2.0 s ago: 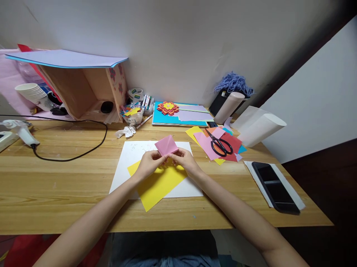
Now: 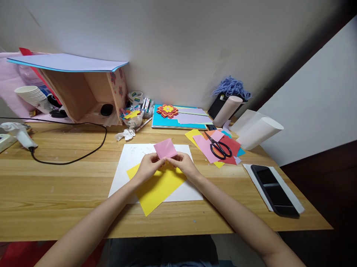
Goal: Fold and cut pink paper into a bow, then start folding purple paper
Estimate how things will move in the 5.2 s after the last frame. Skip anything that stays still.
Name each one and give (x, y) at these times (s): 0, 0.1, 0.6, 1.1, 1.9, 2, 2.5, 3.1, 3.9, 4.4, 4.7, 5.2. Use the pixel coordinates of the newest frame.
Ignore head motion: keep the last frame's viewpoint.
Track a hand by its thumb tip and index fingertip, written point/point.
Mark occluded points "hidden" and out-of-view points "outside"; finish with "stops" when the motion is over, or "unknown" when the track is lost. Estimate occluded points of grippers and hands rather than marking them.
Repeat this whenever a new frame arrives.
folded pink paper: (165, 149) (166, 149) (164, 147) (168, 152) (167, 152) (168, 152) (165, 154) (163, 150) (164, 153) (168, 154) (171, 155) (172, 153)
left hand: (168, 158)/(166, 162) (168, 159)/(166, 163) (166, 156)/(164, 162) (167, 159)/(160, 165) (165, 160)/(160, 165) (166, 158)/(162, 164) (164, 154)/(160, 160) (159, 149)/(159, 149) (168, 155)/(169, 152) (169, 156)/(170, 153) (168, 155)/(171, 156) (156, 144)/(171, 154)
right hand: (168, 160)/(166, 160) (168, 159)/(166, 160) (174, 152)/(167, 159) (168, 159)/(170, 162) (166, 161)/(165, 165) (167, 160)/(165, 164) (166, 159)/(165, 162) (171, 154)/(164, 157) (170, 158)/(165, 151) (172, 156)/(168, 158) (175, 152)/(174, 158) (176, 150)/(176, 155)

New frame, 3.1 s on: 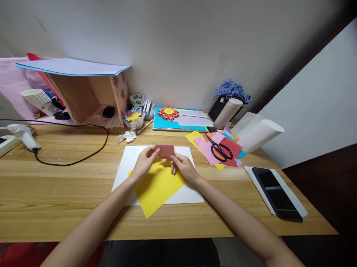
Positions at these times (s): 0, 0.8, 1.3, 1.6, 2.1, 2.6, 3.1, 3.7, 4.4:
folded pink paper: (165, 151) (165, 155) (169, 156) (172, 157) (173, 154) (167, 159) (169, 158) (167, 156) (164, 150)
left hand: (160, 150)/(160, 150) (169, 156)/(170, 153) (170, 158)/(171, 154) (169, 157)/(172, 158) (157, 146)/(172, 156) (173, 169)/(164, 147) (174, 170)/(163, 143) (162, 154)/(165, 157) (152, 149)/(154, 145)
right hand: (172, 156)/(165, 158) (171, 160)/(166, 153) (173, 158)/(169, 160) (176, 154)/(175, 160) (177, 152)/(177, 157) (171, 163)/(172, 162) (172, 163)/(177, 163) (172, 158)/(177, 161) (177, 150)/(178, 154)

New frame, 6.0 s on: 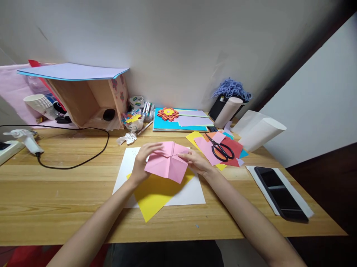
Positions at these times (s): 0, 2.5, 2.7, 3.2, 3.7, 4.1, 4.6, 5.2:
folded pink paper: (168, 160) (185, 142) (177, 147) (167, 145) (159, 142) (154, 143) stops
black scissors: (219, 149) (219, 149) (219, 149) (215, 145) (218, 140) (183, 174) stops
left hand: (164, 163)/(162, 149) (187, 161)/(188, 169) (174, 150)/(178, 151) (169, 147)/(168, 142) (158, 142)/(157, 136) (154, 142)/(152, 138) (156, 144)/(156, 142) (157, 143)/(155, 141)
right hand: (179, 155)/(176, 154) (192, 143)/(190, 142) (189, 148)/(186, 145) (213, 145)/(214, 145) (209, 139)/(210, 144) (189, 161)/(175, 183) (185, 161)/(174, 185) (185, 160)/(175, 184)

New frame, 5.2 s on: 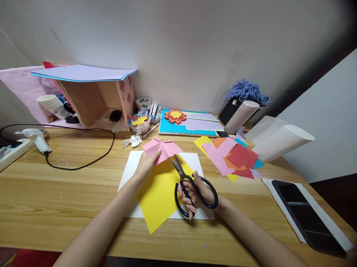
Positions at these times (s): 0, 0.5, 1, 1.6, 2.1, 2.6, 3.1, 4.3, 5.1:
folded pink paper: (162, 149) (164, 148) (164, 147) (167, 149) (167, 150) (167, 150) (168, 151) (170, 152) (172, 155)
left hand: (163, 149)/(161, 145) (163, 149)/(162, 143) (162, 148)/(161, 142) (165, 150)/(164, 144) (165, 150)/(164, 144) (166, 152)/(165, 145) (166, 151)/(165, 144) (169, 153)/(168, 147) (171, 155)/(172, 149)
right hand: (194, 169)/(181, 196) (194, 173)/(182, 194) (195, 173)/(185, 192) (200, 167)/(187, 192) (198, 167)/(188, 191) (201, 167)/(188, 191) (200, 166)/(188, 190) stops

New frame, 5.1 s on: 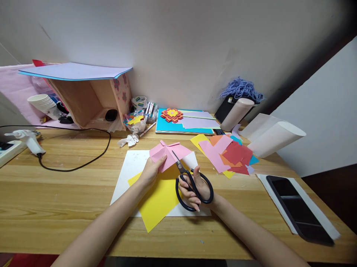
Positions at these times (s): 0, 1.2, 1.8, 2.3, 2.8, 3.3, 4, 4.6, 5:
folded pink paper: (168, 154) (170, 155) (170, 155) (170, 154) (170, 156) (168, 156) (167, 180) (172, 168) (167, 186)
black scissors: (187, 179) (188, 177) (189, 177) (189, 177) (190, 177) (191, 177) (205, 159) (204, 164) (202, 166)
left hand: (167, 154)/(169, 148) (171, 155)/(173, 150) (172, 156)/(173, 149) (171, 156)/(173, 150) (170, 157)/(171, 150) (166, 156)/(168, 152) (166, 168)/(168, 171) (164, 156)/(167, 158) (170, 168)/(172, 167)
right hand: (197, 164)/(185, 186) (198, 162)/(186, 184) (198, 162)/(186, 184) (199, 162)/(186, 184) (197, 162)/(187, 184) (197, 162)/(188, 186) (194, 159)/(195, 162) (189, 170)/(194, 164) (189, 174)/(195, 169)

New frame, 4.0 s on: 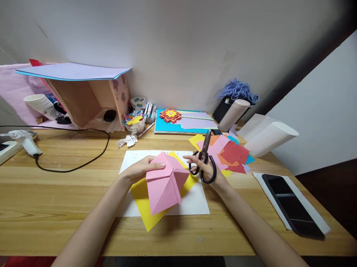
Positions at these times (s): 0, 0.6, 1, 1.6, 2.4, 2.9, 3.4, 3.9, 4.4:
folded pink paper: (166, 179) (171, 167) (166, 185) (184, 151) (151, 153) (151, 154) (154, 154) (153, 154) (156, 157)
black scissors: (204, 158) (202, 163) (201, 165) (212, 161) (198, 173) (191, 179) stops
left hand: (166, 167)/(167, 170) (163, 156)/(166, 158) (169, 167)/(171, 166) (159, 147)/(177, 158) (158, 153)/(151, 161) (157, 153)/(153, 161) (159, 156)/(154, 165) (159, 156)/(154, 164) (164, 159)/(158, 168)
right hand: (193, 158)/(194, 161) (188, 169)/(193, 164) (188, 173)/(193, 168) (197, 156)/(205, 158) (210, 168)/(192, 183) (183, 192)/(193, 184) (180, 188)/(194, 182) (180, 188)/(194, 181) (181, 190)/(193, 185)

